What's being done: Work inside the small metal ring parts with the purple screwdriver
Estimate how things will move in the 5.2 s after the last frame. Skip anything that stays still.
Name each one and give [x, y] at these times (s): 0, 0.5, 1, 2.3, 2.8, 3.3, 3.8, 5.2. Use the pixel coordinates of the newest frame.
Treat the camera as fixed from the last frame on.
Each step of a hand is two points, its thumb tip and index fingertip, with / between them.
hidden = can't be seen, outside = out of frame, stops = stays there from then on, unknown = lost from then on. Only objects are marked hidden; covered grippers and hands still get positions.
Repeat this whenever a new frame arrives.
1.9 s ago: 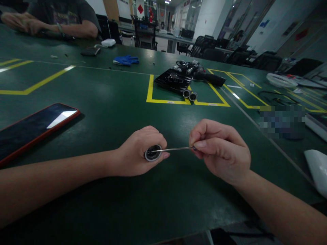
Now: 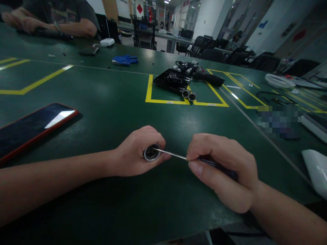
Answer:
purple-handled screwdriver: [194, 160] [199, 147] [195, 146] [203, 111] [219, 98] [228, 95] [239, 84] [241, 152]
cylindrical metal ring part: [152, 152] [151, 153] [144, 156] hidden [133, 76] stops
cylindrical metal ring part: [192, 97] [192, 97] [192, 97] [192, 97] [193, 105] [194, 112] [195, 120] [173, 144]
left hand: [168, 156]/[158, 156] [169, 153]/[159, 140] [168, 150]/[159, 139] [165, 90]/[159, 81] [198, 97]/[191, 89] [201, 95]/[196, 92] [192, 124]/[190, 113] [183, 143]/[177, 139]
right hand: [194, 162]/[193, 171] [202, 149]/[205, 155] [200, 146]/[200, 150] [211, 111]/[215, 110] [230, 100]/[235, 100] [238, 98]/[244, 97] [245, 88]/[248, 85] [216, 145]/[218, 156]

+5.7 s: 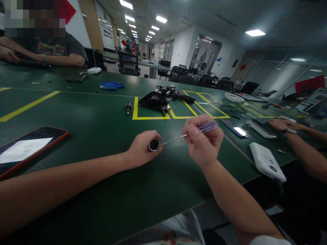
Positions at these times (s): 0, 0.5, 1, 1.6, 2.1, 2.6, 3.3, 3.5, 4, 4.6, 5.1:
purple-handled screwdriver: [190, 133] [176, 144] [181, 138] [179, 138] [179, 139] [181, 138] [180, 140] [180, 140] [180, 140] [180, 141] [181, 142]
right hand: [195, 127]/[196, 134] [167, 142]/[172, 148] [175, 133]/[181, 140] [175, 134]/[179, 140] [177, 132]/[180, 138] [179, 134]/[184, 141] [176, 134]/[182, 141] [176, 135]/[182, 142] [177, 134]/[181, 141] [176, 135]/[180, 142] [175, 136]/[181, 144]

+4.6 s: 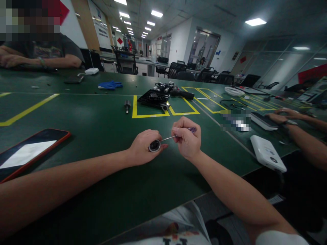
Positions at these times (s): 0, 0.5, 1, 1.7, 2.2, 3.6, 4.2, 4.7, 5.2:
right hand: [174, 130]/[179, 137] [173, 131]/[179, 139] [174, 127]/[178, 134] [174, 128]/[178, 134] [170, 125]/[176, 133] [166, 126]/[175, 140] [170, 122]/[176, 135] stops

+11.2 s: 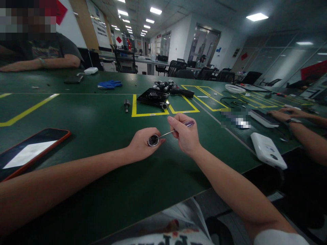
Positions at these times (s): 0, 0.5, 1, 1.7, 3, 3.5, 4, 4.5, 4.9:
purple-handled screwdriver: [176, 131] [177, 132] [175, 132] [174, 128] [178, 135] [176, 136] [162, 118] [164, 121] [167, 125]
cylindrical metal ring part: [153, 141] [153, 140] [153, 141] [151, 139] [152, 140] [151, 141] [150, 142] [152, 148] [153, 150]
left hand: [165, 140]/[157, 142] [164, 140]/[157, 141] [165, 142]/[157, 142] [164, 139]/[156, 140] [164, 140]/[157, 141] [165, 141]/[158, 140] [166, 144]/[157, 147] [172, 154]/[163, 154] [171, 152]/[159, 157]
right hand: [169, 117]/[176, 131] [168, 120]/[175, 134] [168, 119]/[175, 133] [168, 116]/[174, 127] [176, 124]/[180, 134] [165, 125]/[172, 139] [144, 124]/[154, 128] [141, 128]/[154, 135] [144, 133]/[158, 142]

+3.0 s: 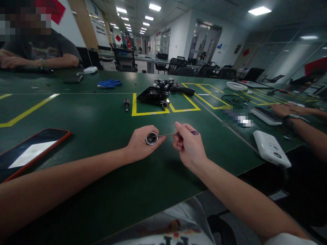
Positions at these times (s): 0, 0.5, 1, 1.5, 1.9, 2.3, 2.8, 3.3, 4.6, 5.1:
purple-handled screwdriver: [178, 134] [176, 135] [161, 116] [164, 120] [167, 124] [167, 126] [166, 130] [167, 129] [173, 133] [181, 126]
cylindrical metal ring part: [152, 139] [151, 140] [150, 142] [152, 148] [152, 149] [154, 152] stops
left hand: [164, 139]/[157, 140] [165, 140]/[158, 139] [166, 143]/[157, 147] [173, 153]/[163, 153] [171, 152]/[159, 157] [172, 153]/[161, 159] [173, 156]/[164, 158] [173, 156]/[163, 159] [174, 158]/[169, 155] [172, 159]/[163, 160]
right hand: [176, 122]/[181, 133] [165, 124]/[172, 138] [142, 124]/[153, 127] [139, 127]/[153, 135] [142, 133]/[157, 143] [143, 136]/[160, 146] [145, 138]/[161, 146] [144, 138]/[161, 146] [154, 142]/[163, 146] [159, 134]/[168, 139]

